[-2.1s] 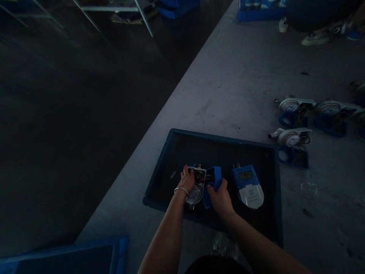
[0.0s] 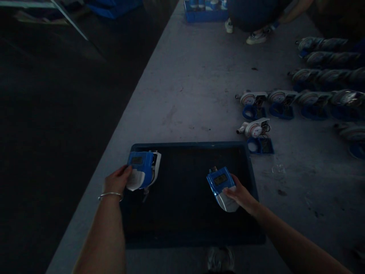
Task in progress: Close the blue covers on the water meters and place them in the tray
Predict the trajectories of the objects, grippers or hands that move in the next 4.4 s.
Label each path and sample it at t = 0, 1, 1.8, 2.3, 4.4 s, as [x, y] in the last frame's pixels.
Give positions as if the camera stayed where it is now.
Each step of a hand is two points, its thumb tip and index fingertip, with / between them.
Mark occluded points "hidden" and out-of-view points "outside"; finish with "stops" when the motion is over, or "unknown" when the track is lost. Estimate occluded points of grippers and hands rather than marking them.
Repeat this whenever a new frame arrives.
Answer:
blue and white water meter: [223, 189] [233, 186] [238, 187] [238, 189] [222, 197]
left hand: [134, 168]/[129, 167] [179, 180]/[169, 171] [235, 202]/[233, 198] [213, 182]/[212, 181] [207, 189]/[197, 179]
right hand: [227, 187]/[230, 176] [244, 180]/[239, 166] [258, 176]/[249, 173] [258, 177]/[249, 171] [226, 195]/[224, 184]

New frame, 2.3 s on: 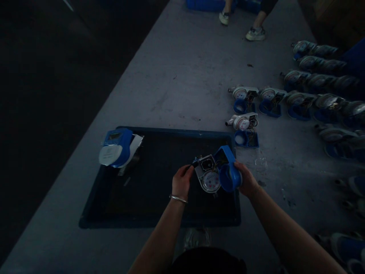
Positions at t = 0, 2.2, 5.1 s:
blue and white water meter: [213, 173] [202, 180] hidden
left hand: [192, 168]/[192, 167] [185, 174]/[178, 165] outside/[341, 191]
right hand: [234, 164]/[228, 159] [203, 180]/[204, 171] outside

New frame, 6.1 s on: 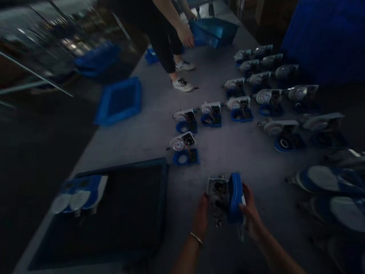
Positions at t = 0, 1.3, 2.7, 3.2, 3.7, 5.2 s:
blue and white water meter: [225, 198] [235, 200] [225, 195] [231, 195] [229, 197] [227, 195]
left hand: [208, 202]/[210, 196] [231, 208]/[223, 195] unknown
right hand: [243, 205]/[244, 187] [264, 203]/[252, 194] [217, 211]/[223, 189] [255, 182]/[244, 182] [239, 200]/[242, 186] [225, 210]/[232, 194]

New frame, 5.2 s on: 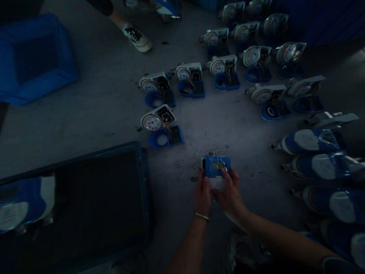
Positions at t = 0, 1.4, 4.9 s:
blue and white water meter: [217, 174] [216, 179] [23, 211]
blue and white water meter: [160, 124] [160, 124] [175, 191]
left hand: [207, 179]/[205, 171] [210, 178]/[207, 171] [172, 200]/[180, 191]
right hand: [217, 190]/[223, 171] [229, 184]/[228, 171] [172, 205]/[169, 189]

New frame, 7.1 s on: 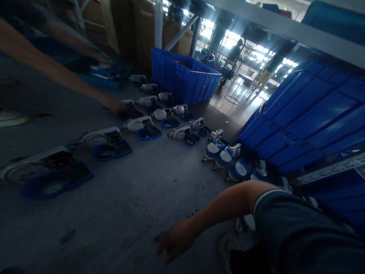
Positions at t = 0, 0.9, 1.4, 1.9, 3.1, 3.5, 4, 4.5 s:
blue and white water meter: [214, 150] [212, 154] [199, 204] [200, 203] [185, 259] [200, 246] [204, 232] [207, 222]
right hand: [165, 212]/[166, 215] [202, 172]/[203, 171] unknown

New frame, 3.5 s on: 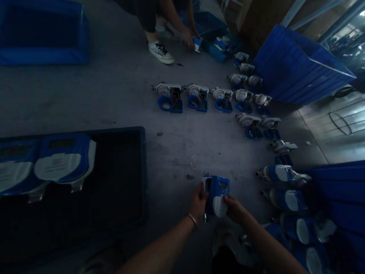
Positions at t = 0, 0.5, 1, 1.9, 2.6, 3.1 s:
blue and white water meter: [217, 196] [227, 190] [235, 183] [235, 177] stops
left hand: [209, 191]/[204, 182] [215, 193]/[208, 181] [219, 180]/[219, 180] [216, 187]/[219, 183] [219, 180]/[218, 179] [226, 199]/[222, 190]
right hand: [225, 196]/[217, 195] [224, 199]/[233, 180] [246, 195]/[236, 183] [246, 193]/[235, 186] stops

